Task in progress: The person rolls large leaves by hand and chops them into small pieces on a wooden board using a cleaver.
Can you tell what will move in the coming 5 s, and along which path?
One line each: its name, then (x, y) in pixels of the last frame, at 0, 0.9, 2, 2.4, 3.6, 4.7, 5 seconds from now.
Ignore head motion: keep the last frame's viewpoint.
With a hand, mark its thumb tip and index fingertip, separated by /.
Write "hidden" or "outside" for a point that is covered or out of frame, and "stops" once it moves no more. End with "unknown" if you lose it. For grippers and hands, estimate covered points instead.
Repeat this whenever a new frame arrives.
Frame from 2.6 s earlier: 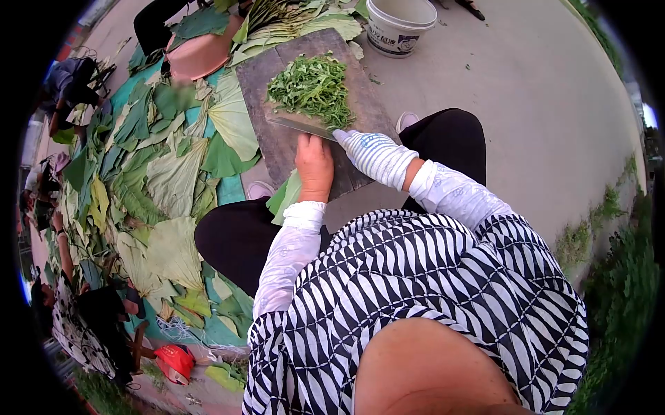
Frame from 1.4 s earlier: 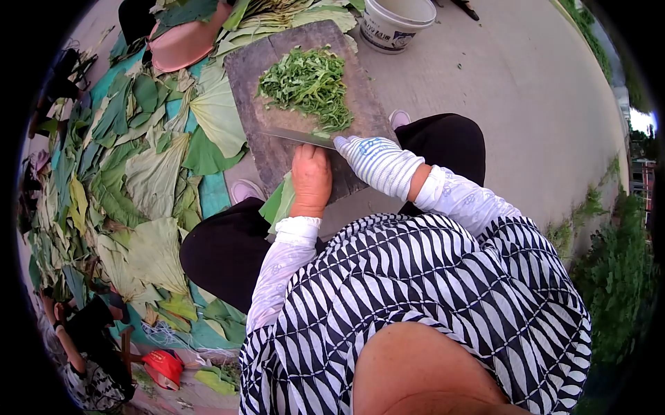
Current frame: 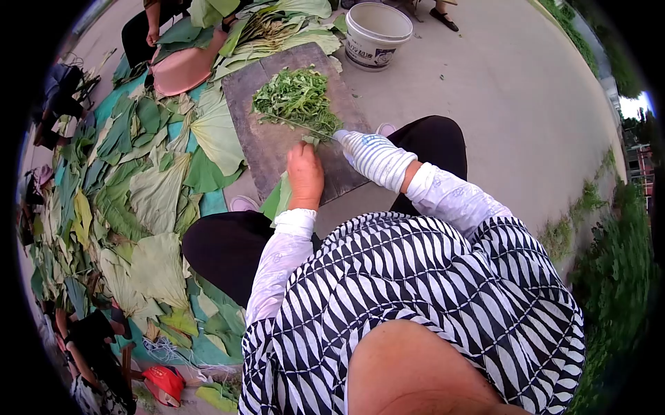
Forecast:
steel cleaver with black handle: (310, 129) (296, 134) (303, 146) (299, 125) (290, 143) (293, 115) (330, 153)
right hand: (352, 151)/(345, 144) (327, 142)/(322, 132) (340, 155)/(331, 148) (328, 141)/(323, 133) (324, 149)/(316, 141) (328, 124)/(314, 112) (371, 166)/(358, 152)

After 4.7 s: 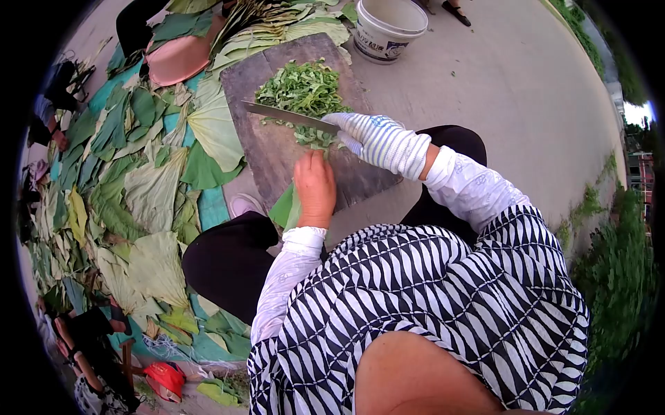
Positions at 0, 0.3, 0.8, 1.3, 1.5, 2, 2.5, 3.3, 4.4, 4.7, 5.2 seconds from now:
steel cleaver with black handle: (303, 120) (343, 163) (334, 159) (300, 138) (315, 129) (345, 170) (295, 151) (347, 176) (289, 116) (298, 131) (310, 140)
rolled green lotus leaf: (297, 192) (298, 194) (297, 196) (296, 199) (296, 197) (296, 199) (297, 200) (296, 199) (297, 194) (297, 196) (287, 181)
right hand: (343, 132)/(328, 117) (388, 179)/(374, 164) (377, 173)/(366, 160) (334, 153)/(329, 144) (348, 151)/(345, 140) (391, 190)/(378, 174) (327, 158)/(323, 152) (391, 193)/(382, 179) (323, 123)/(320, 115) (343, 143)/(341, 138) (359, 145)/(349, 139)

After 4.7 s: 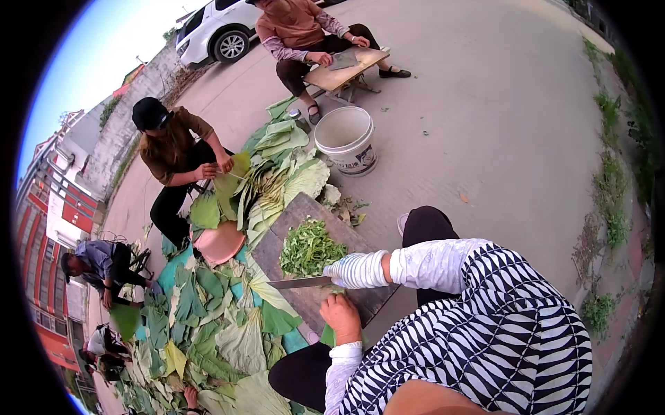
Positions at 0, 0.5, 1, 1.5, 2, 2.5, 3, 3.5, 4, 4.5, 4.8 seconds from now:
steel cleaver with black handle: (309, 282) (315, 287) (320, 269) stops
left hand: (346, 296)/(343, 294) (335, 296)/(332, 292) (349, 301)/(347, 294) (343, 299)/(338, 296) (345, 304)/(338, 299) (337, 303)/(335, 303) (351, 308)/(347, 307) (348, 305)/(342, 301) (338, 301)/(334, 299) (338, 301)/(331, 296) (337, 299)/(330, 296)
right hand: (337, 279)/(335, 275) (342, 277)/(337, 275) (333, 267)/(332, 262) (359, 301)/(348, 298) (350, 297)/(343, 296) (347, 295)/(350, 292) (346, 294)/(347, 291) (341, 291)/(340, 289) (342, 297)/(340, 292) (338, 290)/(336, 288) (331, 272)/(326, 265)

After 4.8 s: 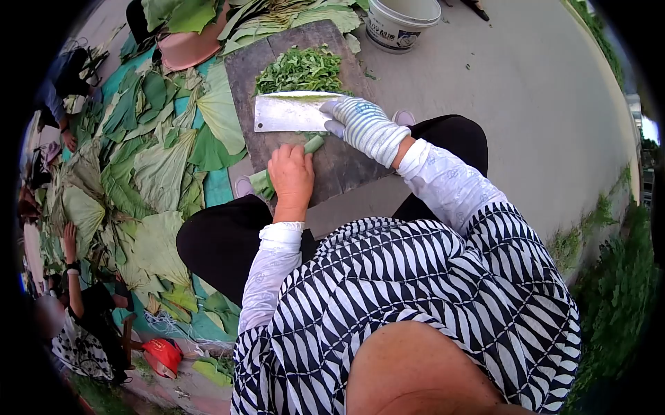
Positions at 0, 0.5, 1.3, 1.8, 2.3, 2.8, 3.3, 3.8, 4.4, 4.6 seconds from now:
steel cleaver with black handle: (310, 113) (310, 112) (334, 144) (347, 155) (308, 137) (331, 150) (339, 154) (297, 138) (316, 149) (335, 160)
rolled green lotus leaf: (286, 166) (299, 166) (297, 172) (293, 177) (292, 179) (291, 179) (291, 180) (291, 177) (291, 183) (291, 183)
right hand: (328, 116)/(324, 105) (349, 128)/(327, 107) (380, 168)/(358, 142) (394, 176)/(375, 154) (344, 147)/(334, 136) (373, 168)/(359, 150) (380, 173)/(368, 156) (337, 139)/(324, 131) (365, 174)/(342, 147) (387, 190)/(362, 158)

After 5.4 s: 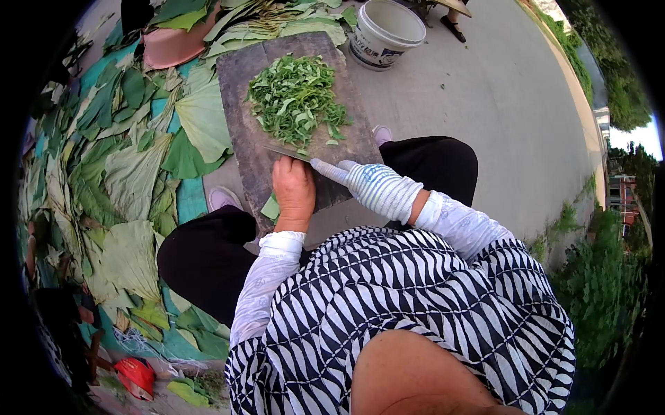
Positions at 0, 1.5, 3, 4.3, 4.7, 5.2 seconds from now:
steel cleaver with black handle: (306, 159) (307, 164) (307, 170) (341, 124) (333, 142) (303, 140)
right hand: (357, 180)/(319, 159) (355, 185)/(318, 161) (354, 188)/(317, 164) (367, 157)/(355, 128) (374, 146)/(355, 133) (339, 155)/(326, 136)

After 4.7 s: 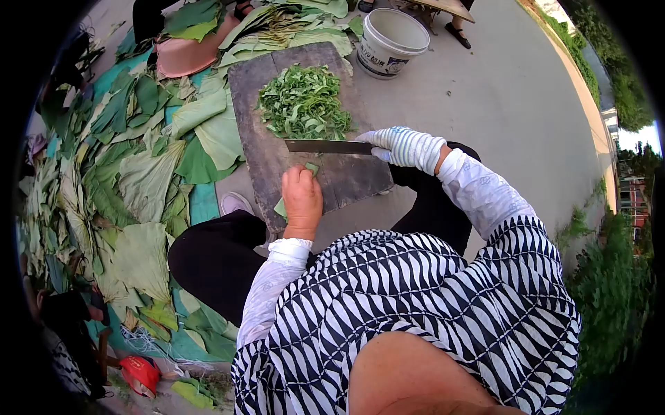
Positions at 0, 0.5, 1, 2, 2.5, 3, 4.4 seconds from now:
steel cleaver with black handle: (339, 147) (309, 145) (322, 158) (338, 160) (319, 159) (333, 156) (322, 156)
right hand: (377, 150)/(359, 139) (344, 159)/(331, 141) (358, 176)/(347, 158) (363, 186)/(355, 164) (358, 177)/(340, 159) (358, 180)/(347, 158) (357, 171)/(341, 156)

